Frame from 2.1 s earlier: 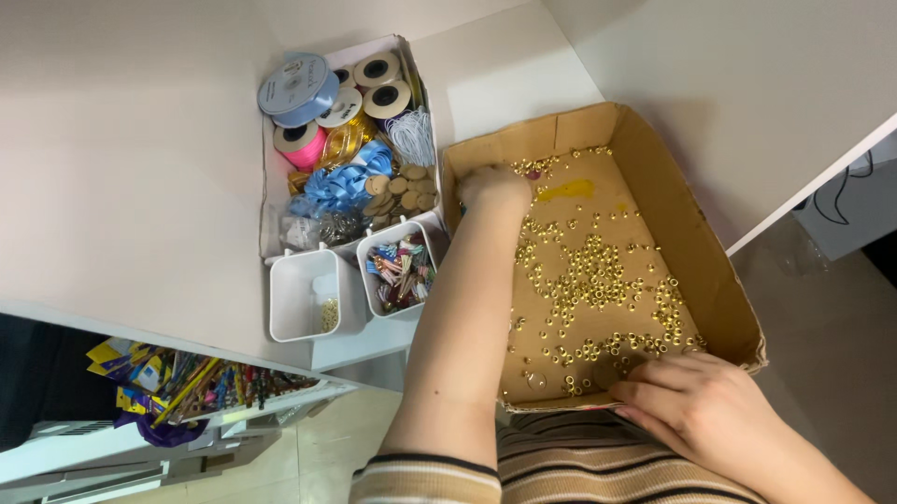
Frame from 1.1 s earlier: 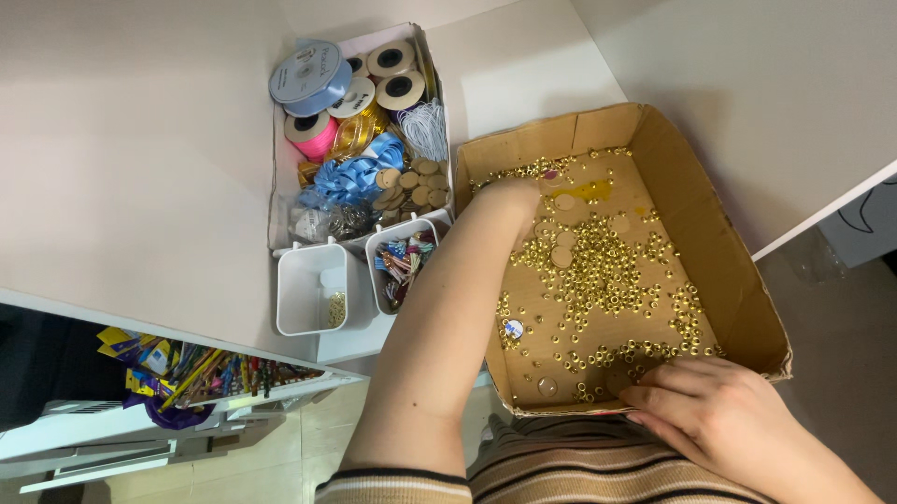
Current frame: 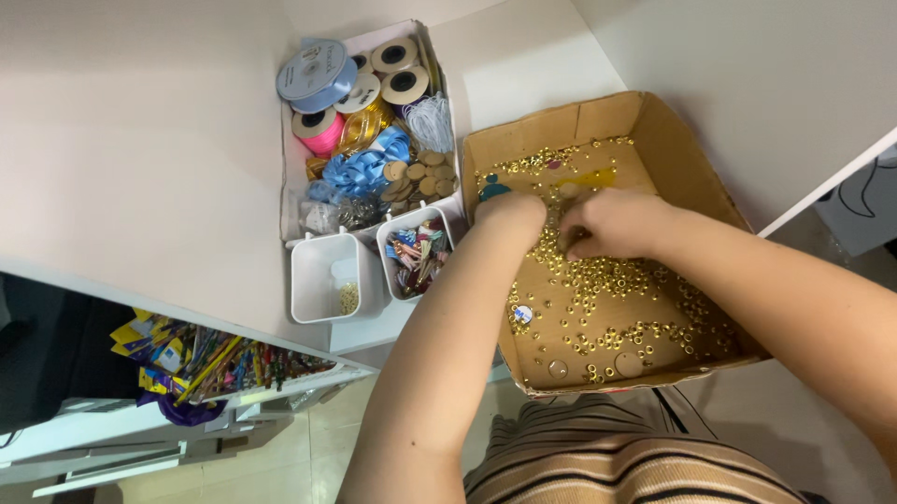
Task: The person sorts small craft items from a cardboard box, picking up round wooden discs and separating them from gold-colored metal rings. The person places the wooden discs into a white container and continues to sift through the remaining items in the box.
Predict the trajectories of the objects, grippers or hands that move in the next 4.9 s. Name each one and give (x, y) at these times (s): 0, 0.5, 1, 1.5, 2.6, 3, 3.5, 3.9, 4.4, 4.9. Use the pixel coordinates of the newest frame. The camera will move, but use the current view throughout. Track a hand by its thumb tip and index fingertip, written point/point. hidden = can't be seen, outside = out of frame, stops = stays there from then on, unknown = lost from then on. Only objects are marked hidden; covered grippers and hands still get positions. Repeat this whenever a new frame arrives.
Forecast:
round wooden disc: (570, 241) (604, 189) hidden hidden hidden hidden hidden hidden hidden hidden
round wooden disc: hidden hidden hidden hidden hidden (629, 218) (649, 171) (670, 123) hidden hidden
left hand: (527, 239)/(528, 227) (526, 235)/(534, 232) (538, 219)/(552, 200) (553, 206)/(548, 208) (539, 220)/(543, 219) (561, 218)/(557, 203) (569, 185)/(567, 189) (569, 206)/(566, 207) (542, 240)/(548, 237) (567, 245)/(557, 240)
right hand: (568, 260)/(563, 244) (611, 185)/(594, 181) (572, 236)/(574, 226) (584, 220)/(584, 218) (630, 222)/(624, 202) (628, 231)/(633, 224) (643, 223)/(647, 221) (658, 136)/(656, 135) (582, 173)/(574, 164) (579, 208)/(565, 192)

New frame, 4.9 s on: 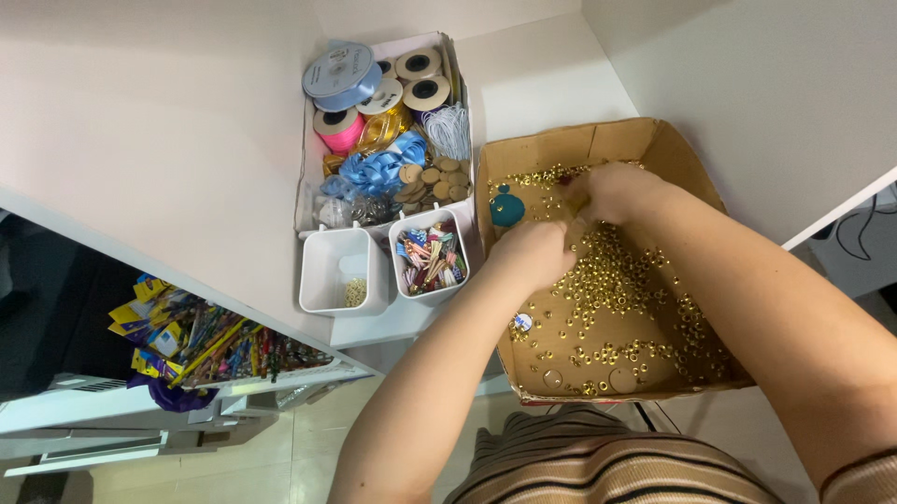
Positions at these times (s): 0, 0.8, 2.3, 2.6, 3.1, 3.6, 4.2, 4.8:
left hand: (567, 255)/(558, 250) (522, 252)/(539, 224) (462, 173)/(457, 167) (546, 332)/(560, 313) (525, 334)/(539, 328) (575, 341)/(580, 341) (556, 372)/(566, 373) (560, 384)/(556, 393)
right hand: (580, 222)/(568, 206) (588, 239)/(591, 234) (634, 423)/(643, 384) (645, 420)/(630, 400) (638, 415)/(626, 398) (641, 418)/(629, 400) (633, 414)/(624, 397) (641, 408)/(628, 393)

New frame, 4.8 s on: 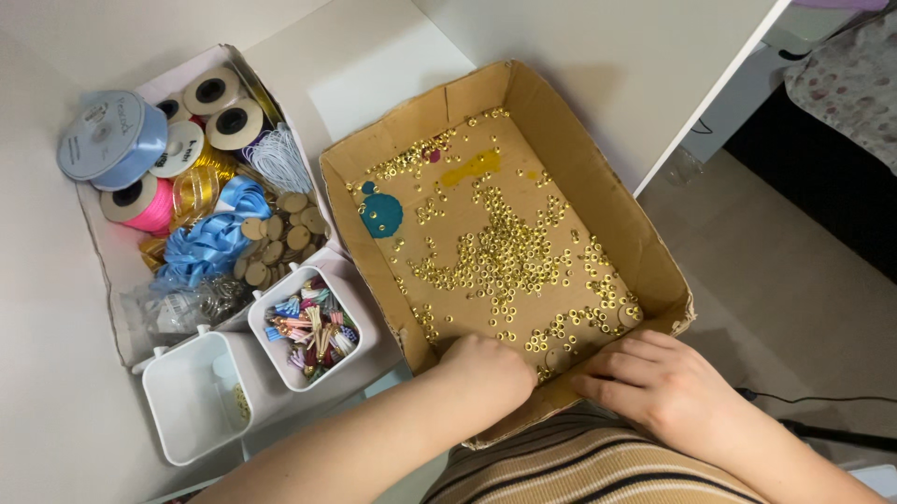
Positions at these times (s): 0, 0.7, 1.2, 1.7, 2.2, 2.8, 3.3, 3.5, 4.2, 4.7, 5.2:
left hand: (510, 383)/(510, 389) (460, 372)/(475, 356) (463, 413)/(480, 403) (460, 416)/(460, 403) (313, 476)/(313, 464) (273, 384)/(289, 365) outside outside (405, 487)/(419, 483) (396, 503)/(411, 489) outside/(412, 495)
right hand: (593, 396)/(575, 381) (580, 337)/(551, 292) (416, 200)/(413, 163) (414, 197)/(405, 170) (325, 221)/(314, 215) (316, 249)/(313, 253) (300, 272)/(288, 270) (276, 265)/(276, 260) (243, 260)/(239, 272) (264, 280)/(245, 265) (266, 285)/(273, 255)

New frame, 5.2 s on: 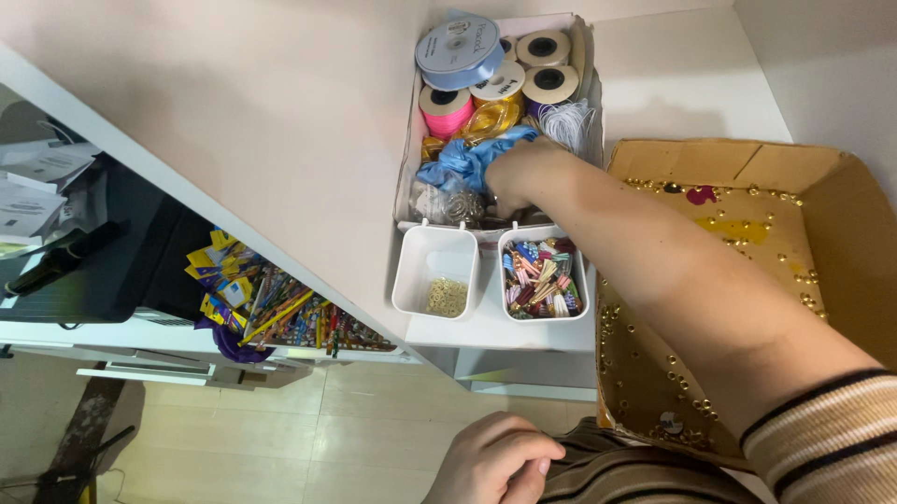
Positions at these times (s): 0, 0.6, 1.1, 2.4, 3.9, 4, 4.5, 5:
clear plastic bag of metal findings: (493, 206) (506, 195) (509, 196) (512, 191) (564, 221) (563, 220) (536, 205) (511, 191)
left hand: (543, 452)/(560, 451) (539, 443)/(556, 443) (536, 444)/(553, 443) (558, 460)/(573, 462) (558, 208)/(563, 205) (545, 203)/(549, 206) (544, 191)/(539, 205) (480, 149)/(484, 153)
right hand: (499, 218)/(512, 198) (510, 202)/(493, 193) (515, 189)/(503, 176) (538, 200)/(526, 163) (571, 231)/(584, 236) (572, 224)/(584, 231) (583, 204)/(597, 213) (762, 307)/(750, 248)

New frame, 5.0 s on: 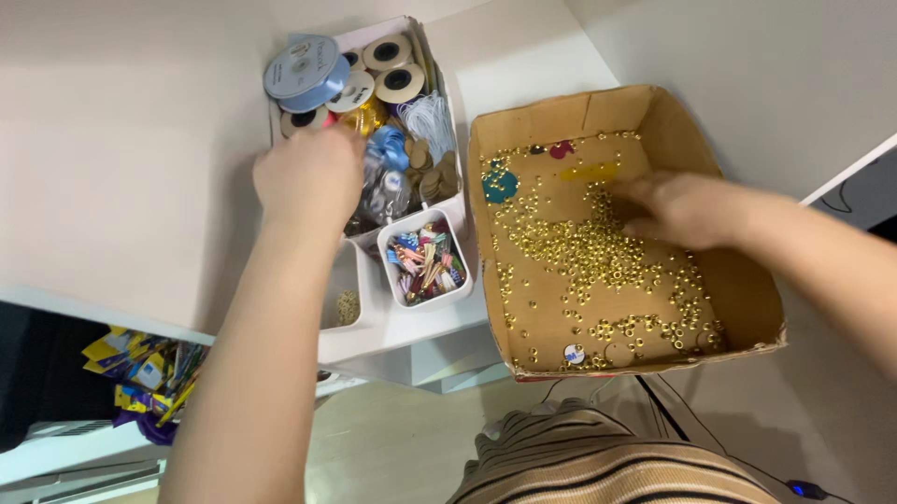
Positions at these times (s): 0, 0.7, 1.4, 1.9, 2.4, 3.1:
brown cardboard box: (622, 235) (619, 237) (629, 242) (613, 241) (619, 246) (645, 280)
left hand: (336, 158)/(345, 161) (523, 357)/(479, 363) (526, 397)/(506, 337) (528, 405)/(523, 353) (530, 419)/(529, 361) (517, 438)/(522, 371)
right hand: (628, 234)/(607, 186) (656, 197)/(652, 153) (722, 315)/(711, 293) (711, 323)/(766, 239) (594, 368)/(563, 345) (614, 399)/(608, 385)

